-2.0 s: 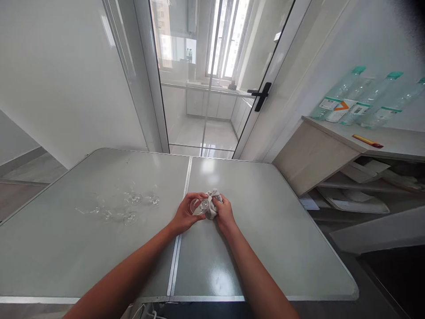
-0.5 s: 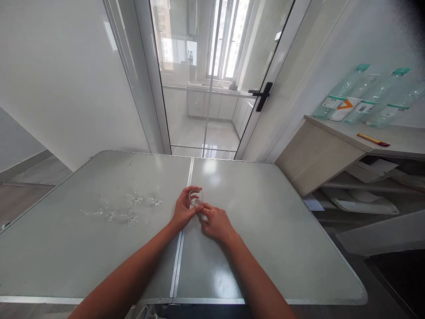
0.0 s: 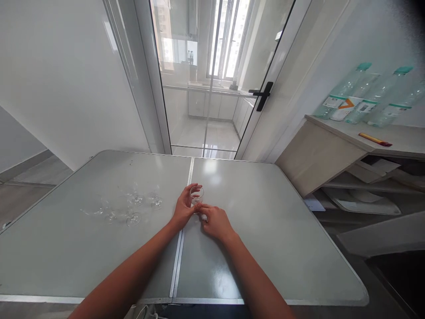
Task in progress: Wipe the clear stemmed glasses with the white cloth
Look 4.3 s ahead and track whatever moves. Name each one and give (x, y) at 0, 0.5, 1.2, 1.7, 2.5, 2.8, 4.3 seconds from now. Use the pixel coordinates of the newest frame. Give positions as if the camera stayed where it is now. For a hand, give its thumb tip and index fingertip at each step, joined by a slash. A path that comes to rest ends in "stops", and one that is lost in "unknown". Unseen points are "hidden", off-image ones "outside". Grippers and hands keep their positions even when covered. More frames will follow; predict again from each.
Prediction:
white cloth: (203, 217) (221, 204) (212, 206) (214, 207) (218, 209) (221, 205) (215, 210)
clear stemmed glass: (197, 197) (218, 187) (227, 185) stops
clear stemmed glass: (155, 196) (155, 196) (155, 196) (155, 196) (199, 210) (196, 198) (205, 208)
left hand: (202, 203)/(197, 185) (187, 190)/(190, 184) (187, 188)/(182, 202) unknown
right hand: (207, 219)/(192, 209) (224, 208)/(215, 196) (212, 207)/(207, 198) unknown

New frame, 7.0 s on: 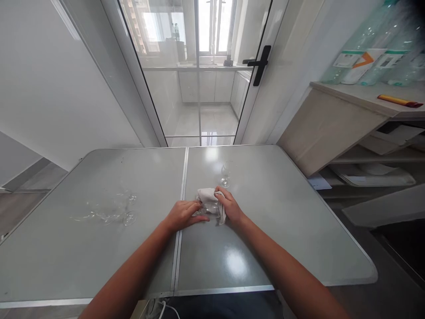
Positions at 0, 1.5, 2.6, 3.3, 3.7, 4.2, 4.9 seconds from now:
white cloth: (211, 201) (211, 197) (204, 213) (211, 212) (213, 211) (211, 207) (210, 205)
clear stemmed glass: (207, 205) (209, 204) (201, 200) (192, 194) stops
left hand: (207, 219)/(199, 212) (205, 213)/(205, 215) (202, 203)/(199, 203) (191, 200)/(189, 183) (193, 206)/(191, 183) stops
right hand: (214, 195)/(216, 200) (213, 201)/(206, 191) (203, 210)/(200, 203) (205, 207)/(207, 205) (206, 202)/(207, 203) (206, 205)/(206, 202) (212, 203)/(205, 199)

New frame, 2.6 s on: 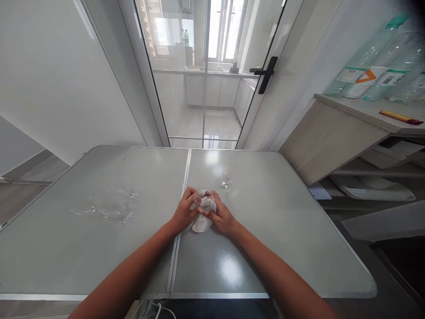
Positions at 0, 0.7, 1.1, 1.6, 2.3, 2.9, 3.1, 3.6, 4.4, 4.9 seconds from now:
white cloth: (205, 214) (212, 214) (213, 213) (211, 210) (211, 207) (211, 225) (210, 226) (210, 218) (215, 210) (216, 209)
clear stemmed glass: (202, 202) (194, 195) (194, 196) (196, 195) (197, 196) (189, 191) (192, 192) (202, 186) (217, 177) (220, 176)
left hand: (203, 205)/(200, 205) (193, 201)/(192, 184) (194, 207)/(193, 184) (195, 205)/(194, 185) (197, 207)/(195, 185) (194, 200)/(190, 181) (198, 202)/(193, 182) (200, 199)/(193, 176) (199, 196)/(196, 184) (196, 191)/(196, 187)
right hand: (204, 212)/(201, 205) (206, 209)/(207, 207) (208, 204)/(207, 205) (206, 207)/(207, 204) (213, 205)/(206, 201) (209, 218)/(196, 204) (209, 219)/(195, 203) (209, 213)/(202, 196) (216, 201)/(214, 186) (218, 201)/(217, 186)

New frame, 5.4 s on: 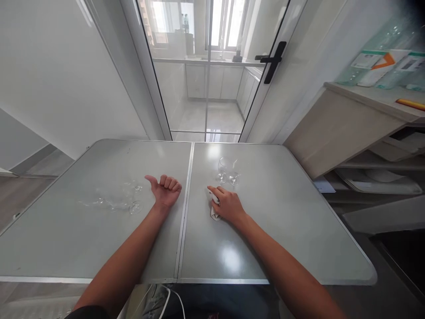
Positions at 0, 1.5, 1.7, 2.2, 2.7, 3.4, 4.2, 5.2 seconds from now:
white cloth: (214, 206) (215, 207) (215, 207) (214, 204) (218, 200) (217, 204) (219, 200) (216, 192)
clear stemmed glass: (135, 183) (128, 181) (132, 180) (162, 168) (190, 191) (197, 184) (192, 188) (210, 195)
left hand: (147, 173)/(163, 187) (135, 175)/(143, 179) (141, 175)/(146, 179) (169, 177)/(166, 185) (191, 190)/(183, 200) (184, 181)/(190, 194) (192, 184)/(191, 178) (207, 205)/(206, 195)
right hand: (215, 200)/(208, 188) (215, 201)/(208, 194) (215, 200)/(208, 195) (215, 200)/(208, 183) (217, 198)/(216, 177) (214, 195)/(211, 189) (221, 191)/(218, 190) (224, 192)/(221, 188)

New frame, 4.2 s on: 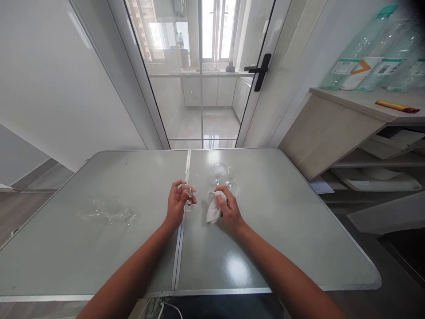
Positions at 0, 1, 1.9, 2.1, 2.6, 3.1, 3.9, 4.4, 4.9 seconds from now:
white cloth: (215, 206) (211, 199) (212, 203) (213, 202) (214, 209) (217, 202) (219, 199) (212, 203) (211, 199)
clear stemmed glass: (188, 195) (206, 202) (206, 206) (209, 205) (206, 214) (198, 192) (204, 200) (204, 205) (207, 201)
left hand: (187, 192)/(187, 185) (204, 212)/(202, 202) (205, 214)/(202, 205) (207, 215)/(205, 206) (206, 207)/(206, 211) (193, 198)/(186, 192) (205, 208)/(199, 200) (207, 213)/(202, 204) (207, 208)/(202, 203)
right hand: (216, 197)/(214, 196) (218, 198)/(216, 194) (216, 201)/(210, 193) (216, 195)/(213, 187) (217, 215)/(212, 205) (222, 193)/(221, 198) (227, 193)/(226, 200) (215, 213)/(210, 191) (212, 210)/(209, 190)

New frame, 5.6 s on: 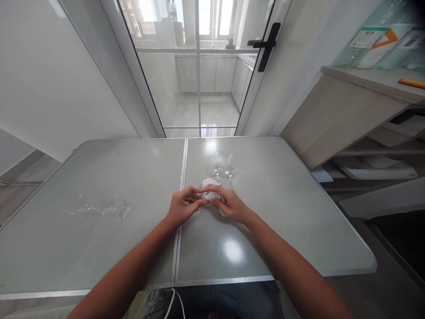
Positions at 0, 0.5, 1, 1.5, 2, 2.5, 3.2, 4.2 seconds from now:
white cloth: (211, 191) (226, 183) (218, 193) (213, 201) (213, 201) (224, 179) hidden (204, 202)
clear stemmed glass: (208, 195) (214, 190) (216, 196) (224, 211) (223, 210) (210, 190) (220, 198) (207, 186)
left hand: (207, 201)/(202, 194) (205, 201)/(206, 203) (206, 202)/(205, 207) (209, 218)/(206, 219) (209, 213)/(206, 216) (202, 192)/(205, 200) (213, 204)/(210, 212) (196, 190)/(199, 177)
right hand: (211, 198)/(204, 189) (237, 178)/(235, 167) (235, 175)/(210, 183) (235, 180)/(221, 205) (236, 177)/(222, 201) (216, 198)/(211, 178) unknown

